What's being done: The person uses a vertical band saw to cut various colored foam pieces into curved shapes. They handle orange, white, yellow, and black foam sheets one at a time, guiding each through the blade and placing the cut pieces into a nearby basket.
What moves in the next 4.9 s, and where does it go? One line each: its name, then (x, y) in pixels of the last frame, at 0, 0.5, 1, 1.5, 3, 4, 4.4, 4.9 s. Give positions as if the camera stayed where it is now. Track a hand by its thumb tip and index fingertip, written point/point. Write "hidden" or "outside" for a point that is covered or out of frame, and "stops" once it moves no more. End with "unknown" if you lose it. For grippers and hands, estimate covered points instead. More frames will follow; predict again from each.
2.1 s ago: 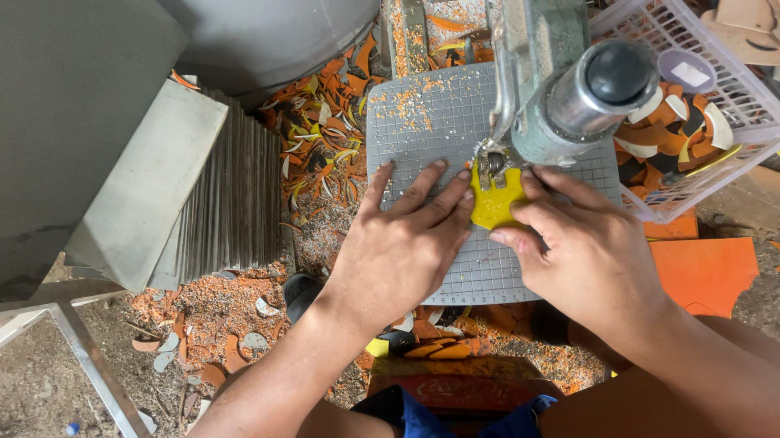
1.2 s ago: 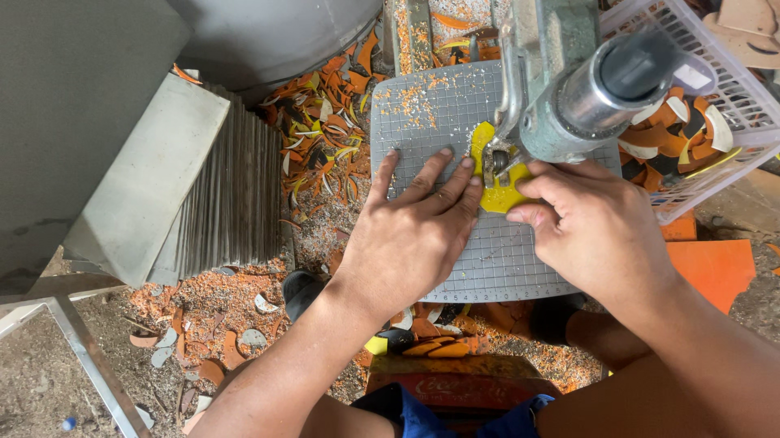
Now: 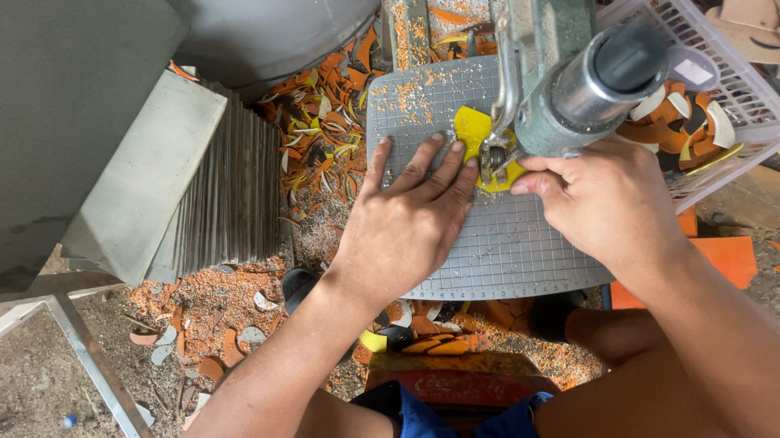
yellow foam piece: (487, 148) (478, 134) (472, 128) (467, 113) (645, 109) stops
left hand: (464, 208)/(467, 164) (463, 204)/(466, 160) (461, 197)/(464, 154) (454, 194)/(464, 149) (312, 206)/(293, 198) (362, 218)/(347, 204) (362, 216)/(346, 196) (368, 219)/(353, 197)
right hand: (530, 177)/(522, 172) (529, 171)/(524, 168) (537, 162)/(530, 156) (541, 147)/(535, 142) (478, 301)/(468, 295) (559, 258)/(542, 225) (567, 249)/(555, 215) (552, 287)/(538, 267)

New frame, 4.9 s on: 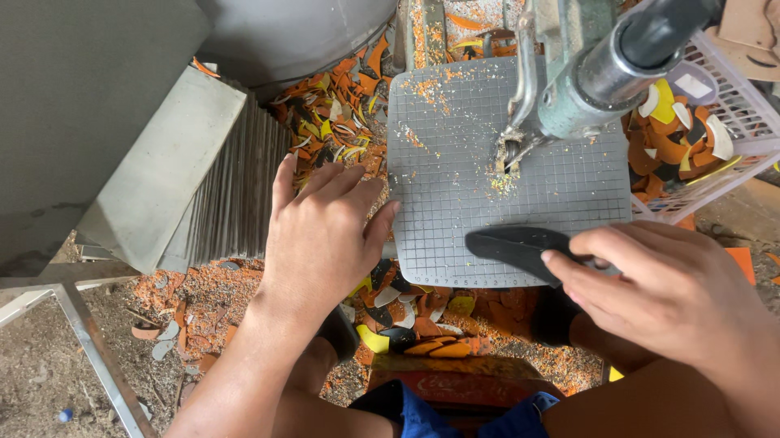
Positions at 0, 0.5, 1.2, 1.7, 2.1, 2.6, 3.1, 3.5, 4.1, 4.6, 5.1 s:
black foam piece: (522, 249) (499, 253) (510, 224) (510, 212) (512, 209) (519, 205) (513, 209) (513, 203) (513, 197) (517, 188) (516, 176)
left hand: (391, 208)/(376, 185) (414, 233)/(403, 208) (482, 275)/(485, 223) (481, 260)/(486, 207) (484, 259)/(486, 208) (502, 252)/(494, 203) (458, 235)/(442, 160) (455, 231)/(436, 155) (459, 220)/(449, 155) (464, 211)/(464, 153) (480, 196)/(492, 148)
right hand: (571, 283)/(558, 262) (576, 275)/(529, 260) (521, 278)/(521, 237) (508, 262)/(519, 222) (521, 250)/(521, 223) (532, 243)/(540, 222) (523, 260)/(525, 231) (501, 246)/(526, 234) (514, 233)/(530, 214) (529, 217)/(538, 204) (540, 207)/(540, 197)

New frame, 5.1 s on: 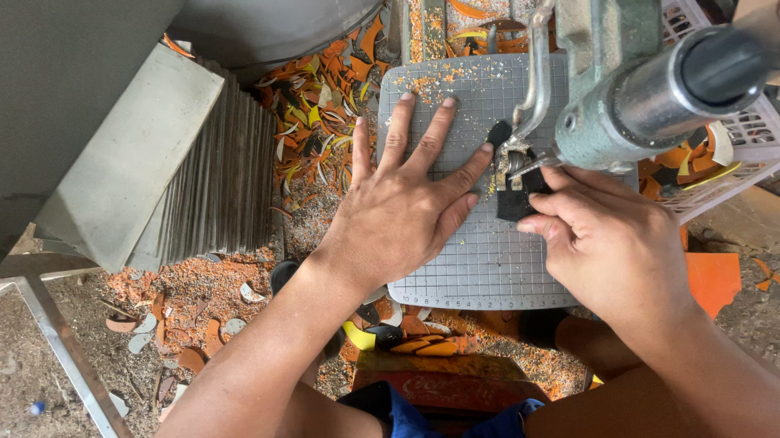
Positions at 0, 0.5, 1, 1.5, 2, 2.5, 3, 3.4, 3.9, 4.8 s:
black foam piece: (514, 183) (515, 172) (508, 156) (503, 139) (500, 131) (498, 125) (510, 107) (511, 102) (643, 129) (650, 136)
left hand: (476, 203)/(490, 152) (476, 203)/(485, 150) (473, 202)/(478, 145) (473, 194)/(473, 139) (471, 188)/(471, 133) (472, 182)/(469, 130) (457, 164)/(464, 113) (465, 164)/(484, 148) (334, 108)/(307, 53) (414, 238)/(406, 210)
right hand: (538, 215)/(538, 205) (551, 206)/(542, 195) (550, 190)/(542, 185) (555, 183)/(544, 177) (547, 177)/(551, 168) (542, 174)/(556, 144) (586, 142)/(593, 130) (590, 123)/(588, 79) (673, 135)/(681, 109) (608, 219)/(621, 216)

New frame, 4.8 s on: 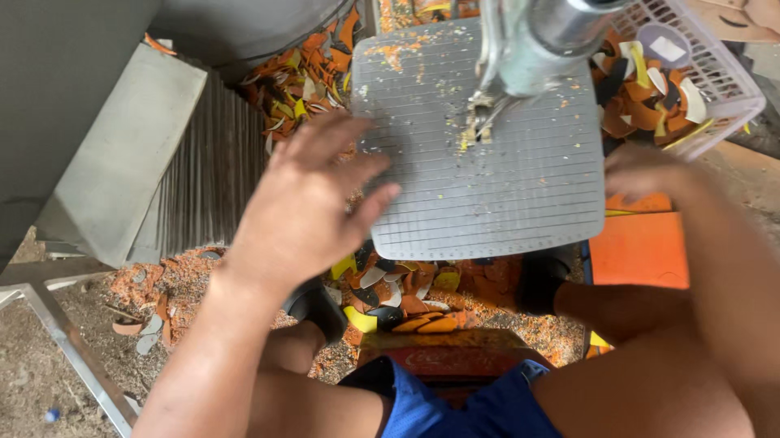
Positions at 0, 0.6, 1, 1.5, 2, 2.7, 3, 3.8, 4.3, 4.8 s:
yellow foam piece: hidden hidden hidden (511, 212) (486, 209) (477, 184) (476, 183) (483, 181) (488, 180) (492, 174)
left hand: (392, 192)/(383, 167) (383, 230)/(378, 195) (383, 241)/(378, 198) (393, 223)/(386, 190) (441, 252)/(455, 213) (410, 207)/(445, 186) (418, 209)/(445, 184) (440, 208)/(449, 179) (455, 211)/(452, 190) (468, 205)/(449, 193)
right hand: (591, 185)/(606, 183) (453, 260)/(464, 256) (470, 273)/(449, 250) (540, 278)/(527, 243) (502, 261)/(507, 210) (473, 236)/(497, 189) (471, 235)/(495, 188) (500, 220)/(488, 205) (508, 212)/(505, 192) (524, 198)/(515, 191)

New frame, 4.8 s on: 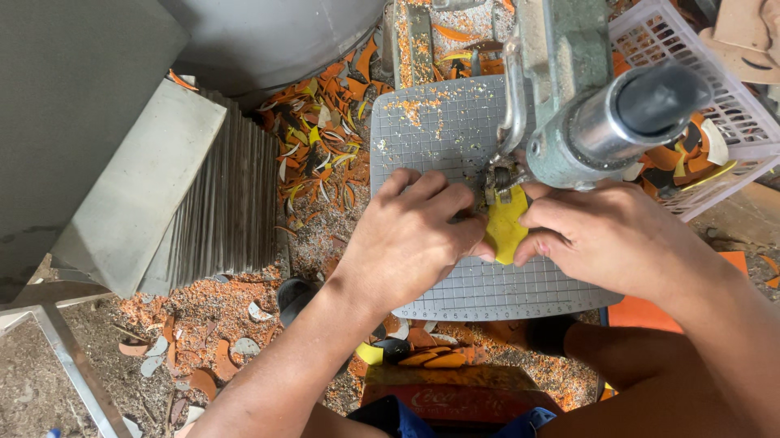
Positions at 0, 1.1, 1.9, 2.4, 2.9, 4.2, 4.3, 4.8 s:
yellow foam piece: (506, 223) (506, 210) (505, 196) (501, 186) (501, 178) (489, 149) (487, 147) (485, 114)
left hand: (482, 256)/(462, 242) (457, 233)/(472, 218) (475, 217)/(475, 172) (477, 209)/(469, 170) (477, 205)/(465, 168) (470, 191)/(455, 156) (472, 190)/(454, 155) (467, 175)/(445, 126)
right hand: (538, 246)/(529, 240) (520, 250)/(531, 222) (538, 225)/(530, 210) (541, 214)/(529, 196) (541, 203)/(531, 187) (546, 184)/(540, 176) (548, 180)/(538, 175) (550, 156)/(559, 146)

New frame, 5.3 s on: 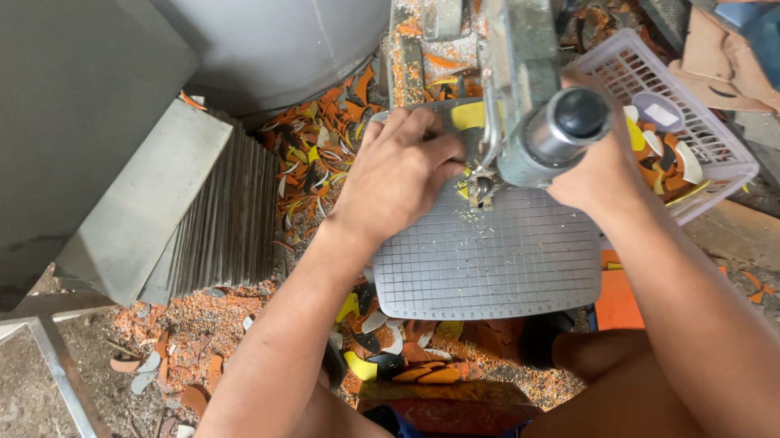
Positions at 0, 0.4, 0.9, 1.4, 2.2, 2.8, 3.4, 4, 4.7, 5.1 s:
yellow foam piece: (475, 116) (612, 117) (626, 167) stops
wide yellow foam piece: hidden hidden hidden hidden (467, 403) (476, 246) (474, 231) (479, 230) (482, 227) (483, 224)
left hand: (454, 171)/(456, 157) (313, 137)/(308, 125) (378, 270)/(370, 230) (361, 294)/(361, 240) (365, 271)/(357, 230) (451, 308)/(442, 260) (447, 279)/(440, 250) (458, 276)/(447, 249) (465, 270)/(454, 245) (469, 268)/(456, 242)
right hand: (527, 138)/(535, 127) (652, 121)/(655, 102) (523, 268)/(527, 251) (459, 342)/(455, 315) (493, 389)/(468, 368) (503, 280)/(498, 243) (506, 259)/(495, 236) (516, 249)/(502, 240) (521, 238)/(508, 234) (523, 233)/(510, 230)

